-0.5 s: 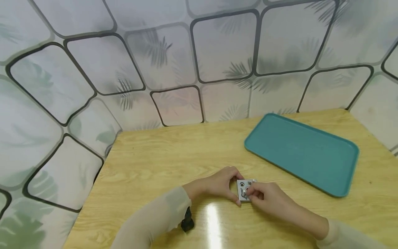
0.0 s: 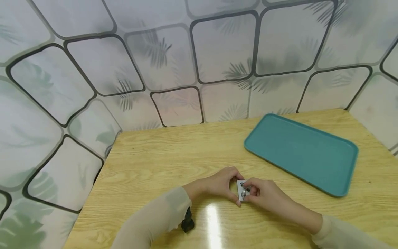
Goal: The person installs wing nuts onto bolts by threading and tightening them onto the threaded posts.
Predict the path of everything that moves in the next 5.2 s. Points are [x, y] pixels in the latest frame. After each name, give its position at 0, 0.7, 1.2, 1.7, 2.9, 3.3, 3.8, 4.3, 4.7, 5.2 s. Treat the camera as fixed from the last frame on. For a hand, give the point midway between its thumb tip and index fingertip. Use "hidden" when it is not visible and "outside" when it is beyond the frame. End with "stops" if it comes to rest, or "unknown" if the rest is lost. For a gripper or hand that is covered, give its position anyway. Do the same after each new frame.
right hand: [242, 192] [248, 200] [241, 193] [246, 197] [246, 200] [245, 195] [243, 195] [246, 199] [243, 194] [246, 198]

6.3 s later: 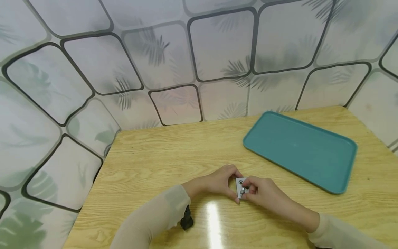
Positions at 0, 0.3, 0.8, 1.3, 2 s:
left hand: [241, 190] [241, 190] [241, 190] [240, 190] [240, 181]
right hand: [241, 191] [244, 193] [244, 193] [246, 189] [256, 175]

